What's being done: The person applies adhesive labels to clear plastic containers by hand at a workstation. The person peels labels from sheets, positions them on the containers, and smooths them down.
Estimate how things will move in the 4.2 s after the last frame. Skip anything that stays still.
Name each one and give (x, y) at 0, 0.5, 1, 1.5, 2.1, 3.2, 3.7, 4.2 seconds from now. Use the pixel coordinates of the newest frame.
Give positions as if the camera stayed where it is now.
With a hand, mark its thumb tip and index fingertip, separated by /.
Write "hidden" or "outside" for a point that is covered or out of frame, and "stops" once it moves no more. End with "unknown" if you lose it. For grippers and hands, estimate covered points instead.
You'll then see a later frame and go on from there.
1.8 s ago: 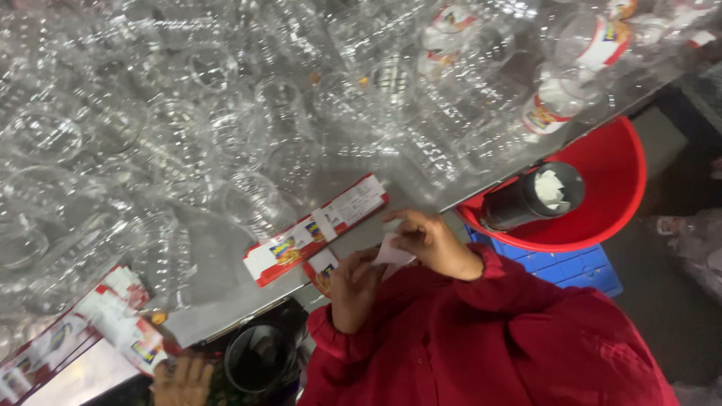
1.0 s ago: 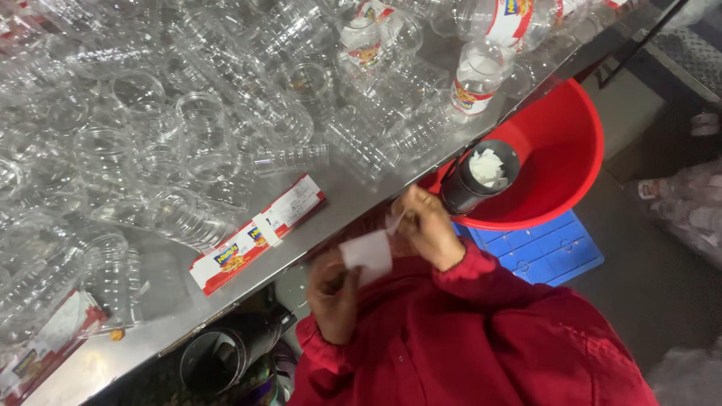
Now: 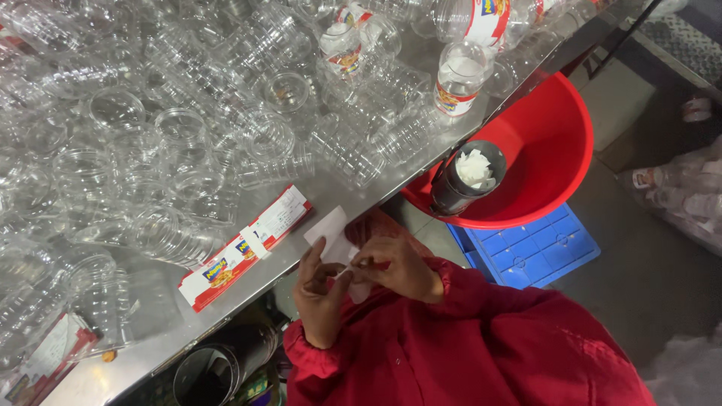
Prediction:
red and white noodles label: (336, 246) (339, 247) (335, 247) (334, 256) (370, 281) (378, 243) (412, 205) (408, 187)
clear plastic jar: (177, 238) (177, 238) (177, 238) (177, 238) (177, 238) (188, 258) (189, 245) (223, 217)
left hand: (350, 276)/(326, 241) (355, 280)/(330, 246) (335, 276)/(311, 244) (314, 280)/(305, 246) (339, 305)/(355, 273) (212, 251)/(188, 257) (223, 242)/(197, 250) (340, 254)/(292, 217)
right hand: (359, 278)/(357, 263) (357, 277)/(364, 269) (408, 201)/(406, 204) (466, 174)/(458, 169) (381, 255)/(364, 256) (389, 223)/(385, 227) (419, 190)/(415, 200) (413, 182)/(407, 185)

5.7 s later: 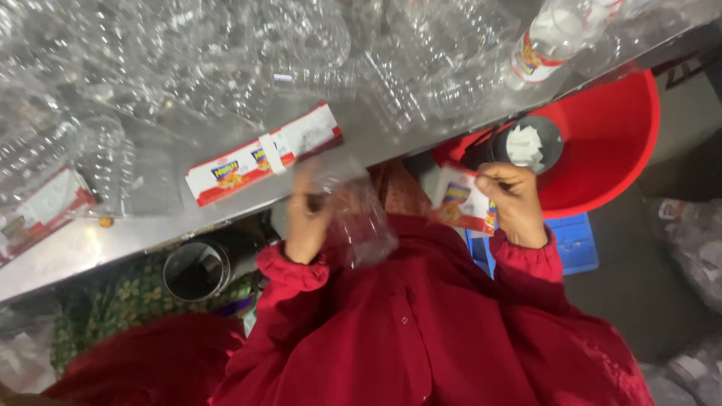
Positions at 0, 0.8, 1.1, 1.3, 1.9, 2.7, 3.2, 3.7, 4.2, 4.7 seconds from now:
red and white noodles label: (463, 201) (376, 247) (373, 246) (372, 247) (341, 209) (352, 196) (355, 198) (367, 176) hidden hidden
clear plastic jar: (354, 218) (365, 242) (364, 242) (362, 243) (352, 229) (355, 195) (358, 196) (379, 174) hidden hidden
left hand: (341, 196)/(313, 164) (356, 253)/(349, 201) (356, 252)/(348, 203) (357, 251)/(347, 205) (312, 209)/(316, 219) (326, 221)/(329, 226) (358, 227)/(349, 237) (292, 216)/(266, 205) (324, 176)/(296, 151) (323, 164)/(303, 124)
right hand: (474, 182)/(472, 181) (387, 227)/(392, 222) (383, 227)/(389, 220) (380, 226)/(388, 218) (393, 238)/(373, 205) (394, 222)/(379, 207) (380, 199)/(397, 163) (400, 205)/(411, 148) unknown

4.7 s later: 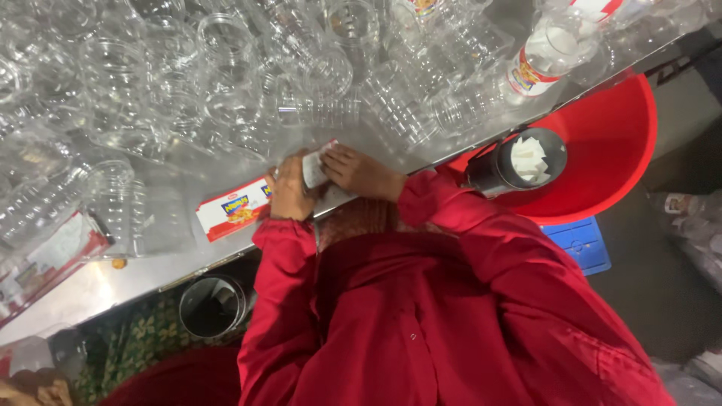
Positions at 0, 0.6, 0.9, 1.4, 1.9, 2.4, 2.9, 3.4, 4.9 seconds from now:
red and white noodles label: (316, 168) (342, 167) (434, 92) (399, 234) (416, 256) (394, 238) (294, 232) (345, 210) (344, 200)
small white backing strip: hidden hidden hidden hidden hidden (421, 185) hidden hidden (384, 206)
left hand: (326, 186)/(305, 149) (324, 193)/(307, 149) (333, 194)/(302, 157) (391, 244)/(388, 228) (420, 246)/(421, 241) (383, 243)/(377, 238) (271, 249)/(230, 236) (356, 225)/(333, 193) (364, 233)/(342, 201)
right hand: (336, 179)/(323, 165) (375, 164)/(374, 162) (453, 141)/(459, 137) (408, 220)/(403, 202) (423, 245)/(421, 234) (442, 172)/(438, 173) (374, 230)/(365, 214) (363, 231)/(366, 225) (402, 177)/(401, 186)

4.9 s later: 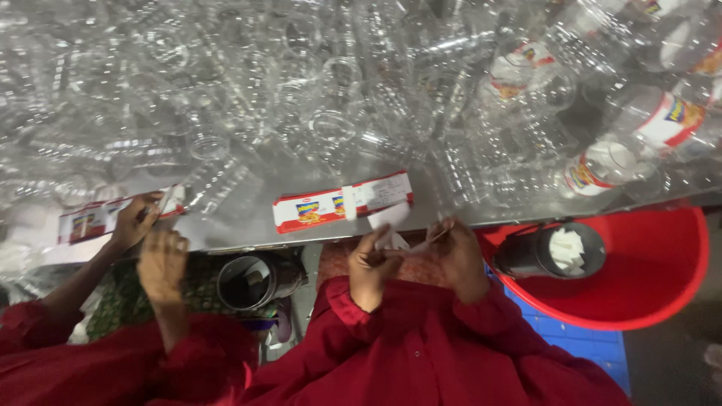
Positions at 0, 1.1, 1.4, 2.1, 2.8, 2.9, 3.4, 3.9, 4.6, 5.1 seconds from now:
red and white noodles label: (390, 226) (408, 239) (408, 239) (423, 251) (420, 254) (435, 269) (451, 263) (451, 259) (457, 249) (439, 283)
clear plastic jar: hidden hidden hidden hidden hidden hidden (347, 80) (344, 103) (347, 120) (399, 273)
left hand: (398, 261)/(388, 226) (379, 242)/(389, 212) (380, 243)/(392, 215) (387, 249)/(387, 215) (388, 241)/(396, 214) (383, 218)/(383, 194) (374, 110)/(350, 75) (356, 137)/(336, 88) (366, 143)/(321, 96) (386, 258)/(388, 232)
right hand: (449, 222)/(445, 230) (569, 230)/(572, 224) (570, 230)/(573, 223) (452, 255)/(449, 232) (438, 261)/(438, 253) (449, 256)/(447, 253) (464, 250)/(461, 254) (464, 247)/(461, 251) (474, 236)/(469, 235) (448, 267)/(449, 264)

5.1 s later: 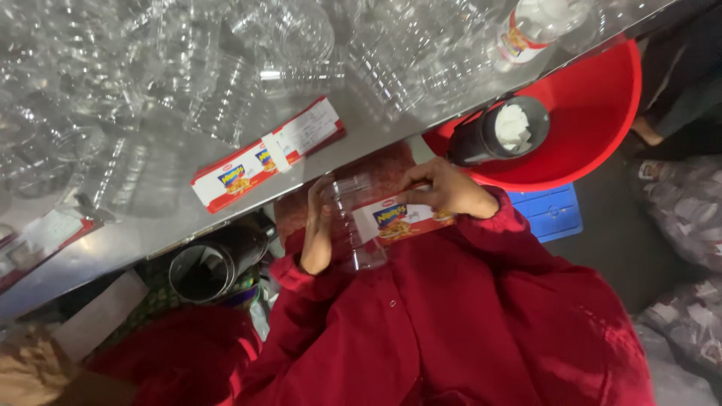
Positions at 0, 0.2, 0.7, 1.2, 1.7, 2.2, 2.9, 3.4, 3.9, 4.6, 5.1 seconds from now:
red and white noodles label: (397, 218) (379, 220) (373, 220) (371, 218) (351, 208) (333, 142) (344, 142) (358, 145) (356, 145) (372, 120) (374, 115)
clear plastic jar: (353, 221) (362, 221) (365, 224) (369, 221) (358, 223) (347, 141) (353, 137) (361, 142) (364, 143) (365, 119) (366, 118)
left hand: (335, 209)/(329, 180) (347, 221)/(333, 181) (355, 225)/(340, 184) (356, 226)/(341, 182) (319, 207)/(314, 212) (288, 156)/(300, 154) (305, 143)/(313, 144) (332, 169)/(328, 173) (320, 175)/(320, 174) (234, 262)/(210, 267) (253, 268)/(224, 254)
right hand: (401, 198)/(402, 194) (383, 207)/(388, 202) (377, 206)/(384, 196) (377, 205)/(387, 188) (397, 226)/(367, 188) (367, 161)/(383, 116) (382, 177)/(368, 161) (376, 154)/(376, 137) (386, 151)/(391, 90) (395, 124)/(400, 84) (401, 122)/(407, 80)

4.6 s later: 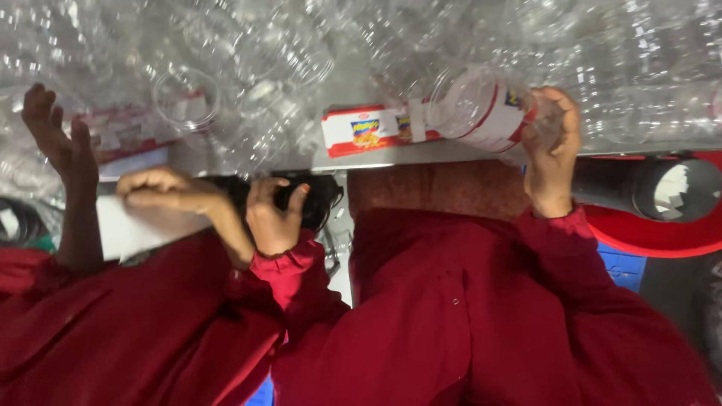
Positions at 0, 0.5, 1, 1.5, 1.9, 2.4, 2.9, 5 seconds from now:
red and white noodles label: (499, 115) (507, 111) (504, 117) (491, 125) (488, 125) (485, 126) (474, 128) hidden
clear plastic jar: (496, 111) (500, 108) (497, 116) (487, 124) (484, 125) (481, 125) (472, 127) hidden
left hand: (305, 188)/(284, 182) (308, 204)/(290, 179) (310, 201)/(302, 176) (311, 200)/(306, 177) (304, 195)/(305, 174) (305, 186)/(309, 174) (300, 193)/(290, 173) (322, 200)/(311, 200)
right hand: (521, 129)/(548, 92) (533, 128)/(559, 91) (532, 133)/(552, 98) (517, 137)/(533, 104) (516, 136)/(531, 106) (509, 136)/(524, 106) (500, 136)/(514, 108) outside

